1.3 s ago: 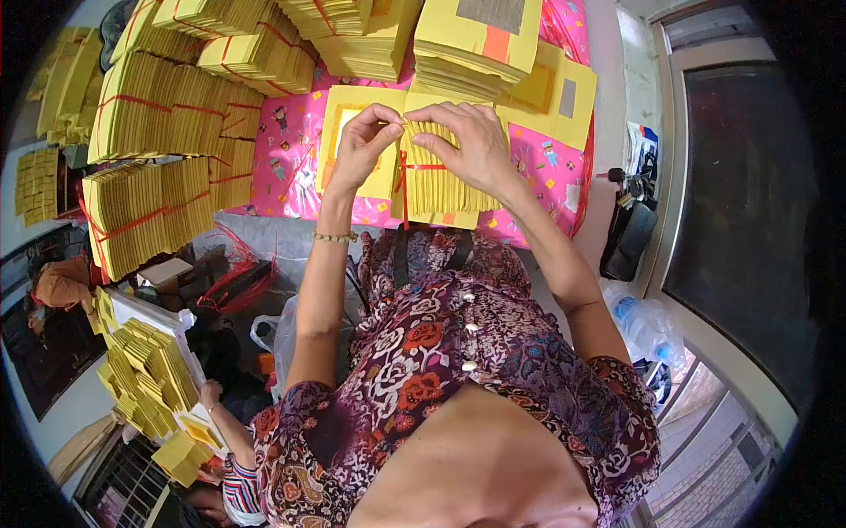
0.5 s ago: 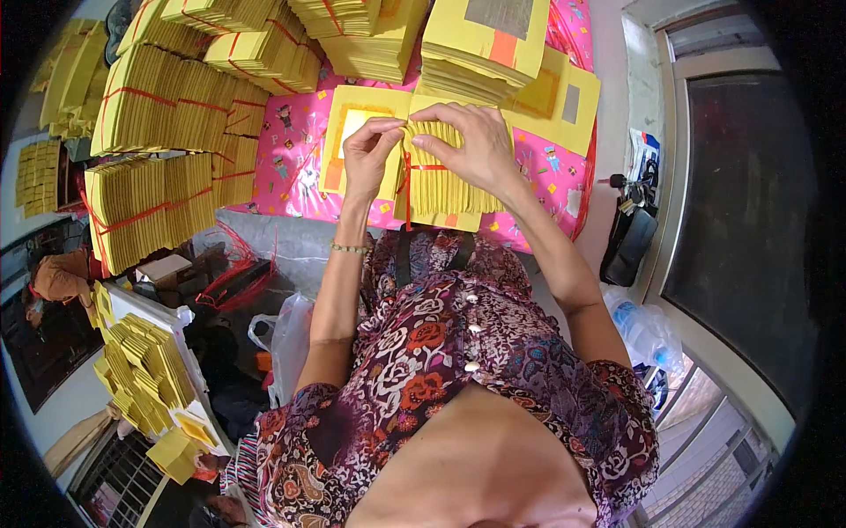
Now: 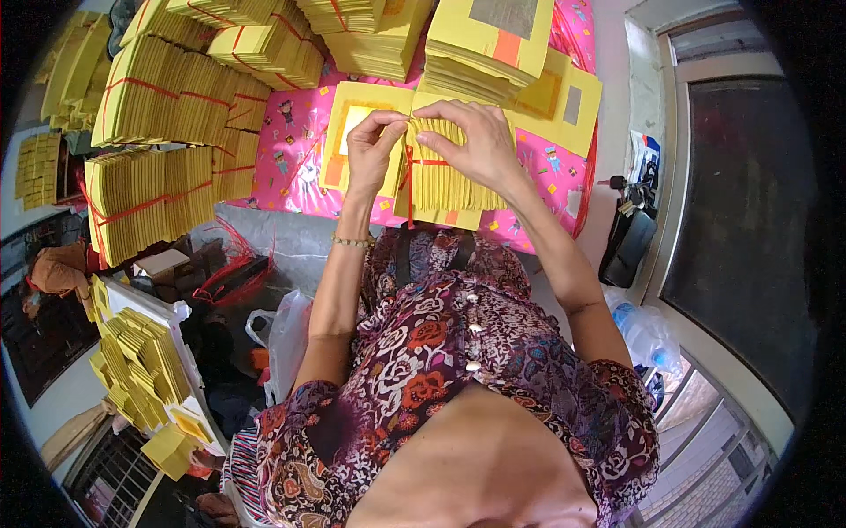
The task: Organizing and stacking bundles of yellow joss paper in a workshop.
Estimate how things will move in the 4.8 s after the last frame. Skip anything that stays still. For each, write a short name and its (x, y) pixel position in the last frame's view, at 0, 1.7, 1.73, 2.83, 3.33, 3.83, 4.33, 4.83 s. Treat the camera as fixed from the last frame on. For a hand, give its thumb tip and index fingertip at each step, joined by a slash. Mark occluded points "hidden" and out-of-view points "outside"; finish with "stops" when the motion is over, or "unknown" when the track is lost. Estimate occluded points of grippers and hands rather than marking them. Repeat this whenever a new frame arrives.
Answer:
yellow joss paper bundle tied with red ribbon: (451, 164) (459, 168) (459, 167) (470, 169) (468, 163) (462, 162) (449, 163) (454, 140)
left hand: (403, 123)/(404, 119) (461, 140)/(439, 105) (462, 140)/(440, 107) (468, 142)/(462, 120) (461, 138)/(454, 117) (472, 140)/(447, 114) (382, 120)/(412, 125) (423, 175)/(393, 107)
right hand: (422, 139)/(425, 116) (469, 137)/(467, 116) (469, 136)/(465, 115) (487, 128)/(484, 112) (507, 157)/(506, 133) (494, 156)/(500, 130) (500, 148)/(480, 140) (495, 182)/(516, 136)

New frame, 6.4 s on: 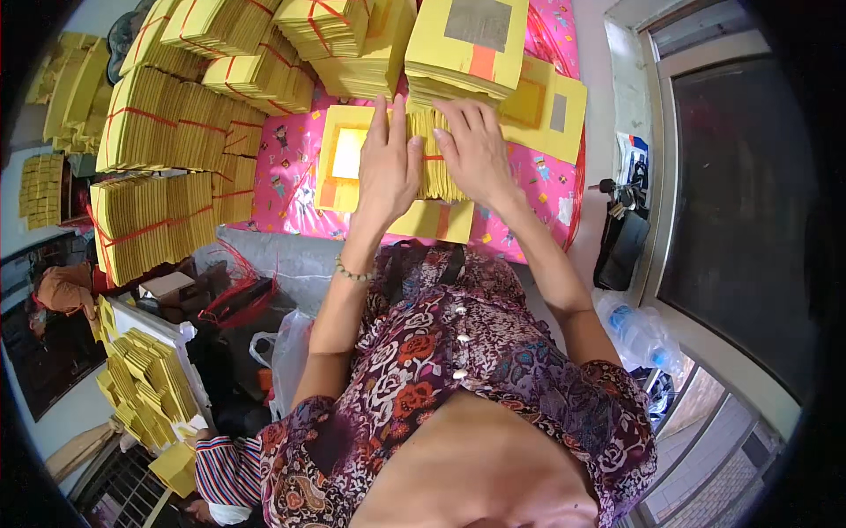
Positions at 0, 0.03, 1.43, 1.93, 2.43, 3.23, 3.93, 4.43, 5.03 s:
yellow joss paper bundle tied with red ribbon: (427, 156) (428, 156) (451, 160) (444, 158) stops
left hand: (418, 138)/(395, 99) (420, 139)/(397, 100) (452, 139)/(433, 100) (444, 134)/(430, 107) (446, 133)/(435, 114) (453, 133)/(440, 114) (454, 129)/(439, 113) (473, 133)/(463, 105) (486, 141)/(480, 114)
right hand: (440, 133)/(442, 105) (441, 133)/(442, 106) (487, 129)/(479, 115) (466, 124)/(468, 109) (456, 127)/(461, 116) (455, 125)/(459, 115) (462, 130)/(459, 117) (492, 125)/(479, 113) (491, 121)/(479, 121)

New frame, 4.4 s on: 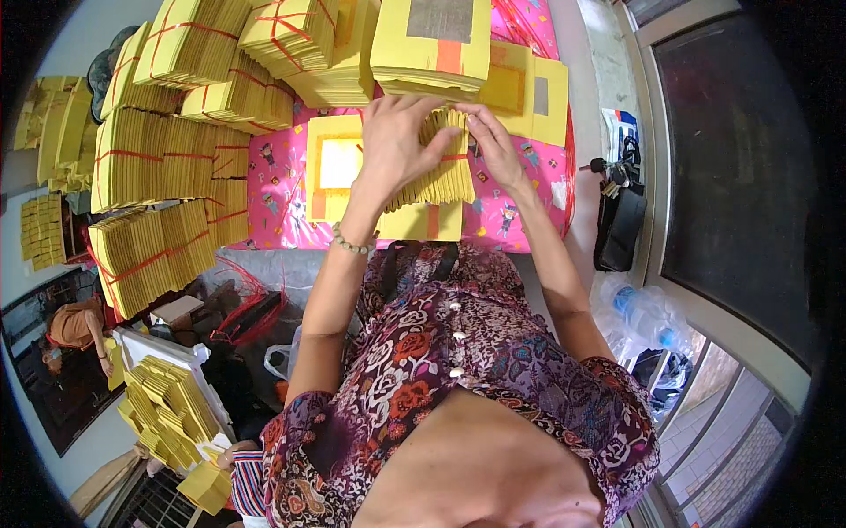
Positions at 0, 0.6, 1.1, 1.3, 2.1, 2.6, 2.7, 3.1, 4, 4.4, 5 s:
left hand: (450, 130)/(438, 103) (465, 136)/(456, 109) (371, 138)/(359, 114) (397, 135)/(378, 104) (413, 122)/(406, 109) (382, 212)/(374, 184) (385, 212)/(379, 187) (387, 208)/(382, 187) (402, 205)/(400, 186) stops
right hand: (470, 119)/(457, 108) (469, 115)/(458, 116) (458, 101)/(445, 98) (431, 113)/(423, 104) (426, 120)/(421, 110) (404, 203)/(399, 174) (399, 215)/(391, 186) (399, 210)/(394, 185) (422, 203)/(410, 185) (422, 204)/(412, 189) (421, 201)/(417, 177)

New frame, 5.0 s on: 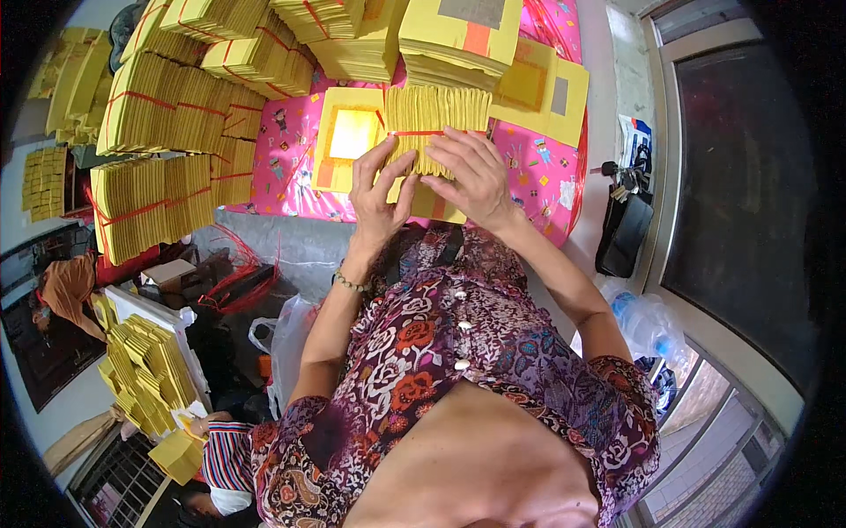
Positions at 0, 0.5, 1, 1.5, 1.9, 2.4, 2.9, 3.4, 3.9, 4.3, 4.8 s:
yellow joss paper bundle tied with red ribbon: (436, 132) (436, 132) (422, 126) (418, 127) (420, 127) (413, 122) (379, 141) (314, 131) (246, 57) (135, 11) outside
left hand: (411, 174)/(412, 154) (416, 178)/(421, 158) (406, 171)/(419, 156) (401, 173)/(418, 158) (382, 159)/(357, 130) (351, 121)/(365, 108) (321, 156)/(353, 140) (268, 183)/(303, 141) (168, 137)/(216, 96) (71, 71)/(124, 27) unknown
right hand: (432, 178)/(431, 153) (439, 180)/(435, 150) (428, 170)/(422, 142) (424, 172)/(419, 144) (451, 149)/(477, 109) (466, 124)/(440, 114) (420, 144)/(430, 96) (371, 127)/(400, 76) (314, 50)/(322, 20) (254, 15)/outside (391, 121)/(401, 95)

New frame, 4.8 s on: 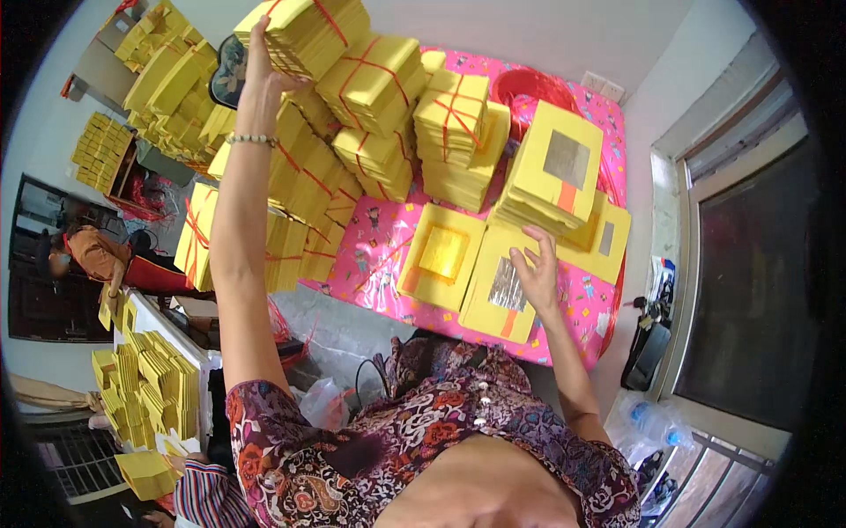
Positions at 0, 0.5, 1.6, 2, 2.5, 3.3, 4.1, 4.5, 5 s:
yellow joss paper bundle tied with red ribbon: (304, 29) (282, 63) (284, 75) stops
left hand: (269, 15)/(284, 30) (264, 37)/(260, 63) (456, 320)/(454, 280) (461, 326)/(476, 297) (466, 322)/(483, 301) (471, 322)/(479, 309) (471, 307)/(470, 302) (467, 320)/(473, 305) (468, 313)/(472, 301)
right hand: (512, 250)/(523, 229) (521, 284)/(525, 271) (497, 332)/(516, 295) (499, 297)/(510, 273) (495, 238)/(500, 221) (501, 331)/(507, 311) (496, 328)/(502, 309) stops

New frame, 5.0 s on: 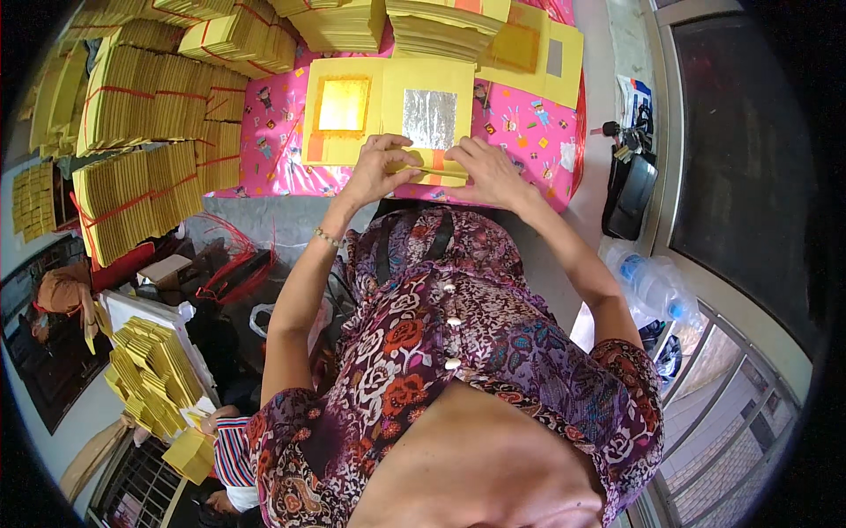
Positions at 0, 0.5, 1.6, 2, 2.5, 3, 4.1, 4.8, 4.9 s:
thin sheaf of yellow joss paper with silver foil: (428, 119) (426, 111) (418, 119) (413, 129) (446, 152) (429, 130) (442, 129) stops
left hand: (413, 176)/(415, 161) (416, 164)/(420, 141) (375, 143)/(355, 129) (372, 144)/(366, 137) (437, 158)/(436, 121) (422, 130)/(414, 107) (418, 121)/(416, 99) stops
right hand: (452, 187)/(453, 161) (445, 162)/(442, 146) (493, 87)/(462, 84) (492, 79)/(457, 78) (431, 117)/(409, 107) (446, 121)/(445, 93) (452, 136)/(464, 86) (453, 143)/(462, 93) (457, 134)/(459, 97)

